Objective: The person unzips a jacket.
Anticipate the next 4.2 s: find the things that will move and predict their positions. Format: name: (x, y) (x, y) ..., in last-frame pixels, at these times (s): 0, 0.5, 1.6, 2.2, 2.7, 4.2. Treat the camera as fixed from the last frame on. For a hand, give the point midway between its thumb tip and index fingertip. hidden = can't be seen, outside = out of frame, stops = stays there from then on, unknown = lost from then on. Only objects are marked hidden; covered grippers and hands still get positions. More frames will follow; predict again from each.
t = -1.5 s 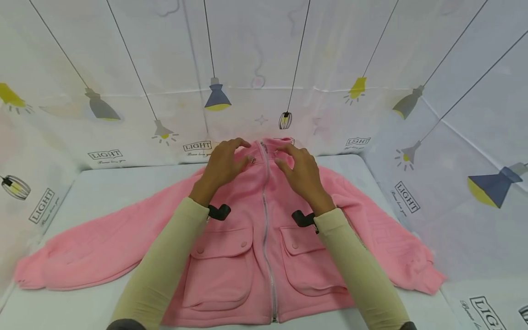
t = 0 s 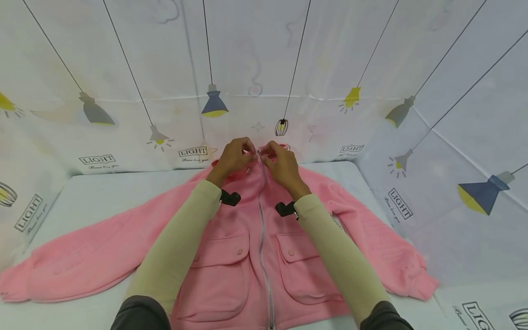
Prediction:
left hand: (261, 155) (263, 156) (261, 157) (258, 156) (252, 155) (240, 151)
right hand: (268, 155) (270, 158) (270, 169) (270, 175) (271, 181) (272, 191)

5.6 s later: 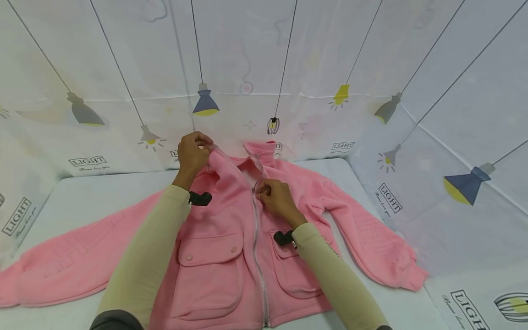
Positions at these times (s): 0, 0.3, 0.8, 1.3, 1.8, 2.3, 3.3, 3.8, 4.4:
left hand: (220, 144) (217, 143) (213, 142) (209, 142) (206, 142) (205, 141) (199, 139) (197, 139) (194, 138)
right hand: (264, 193) (264, 195) (264, 198) (265, 200) (265, 204) (267, 208) (269, 217) (272, 222) (273, 226)

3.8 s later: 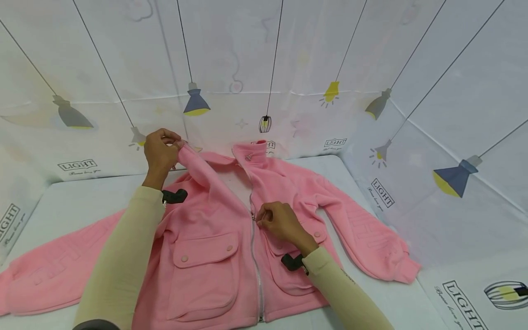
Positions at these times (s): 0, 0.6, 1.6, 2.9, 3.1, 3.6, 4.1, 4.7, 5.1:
left hand: (188, 139) (186, 139) (180, 138) (175, 138) (175, 138) (174, 138) (172, 139) stops
right hand: (265, 220) (267, 225) (270, 234) (276, 252) (278, 256) (279, 269) (280, 279) (283, 293) (286, 302)

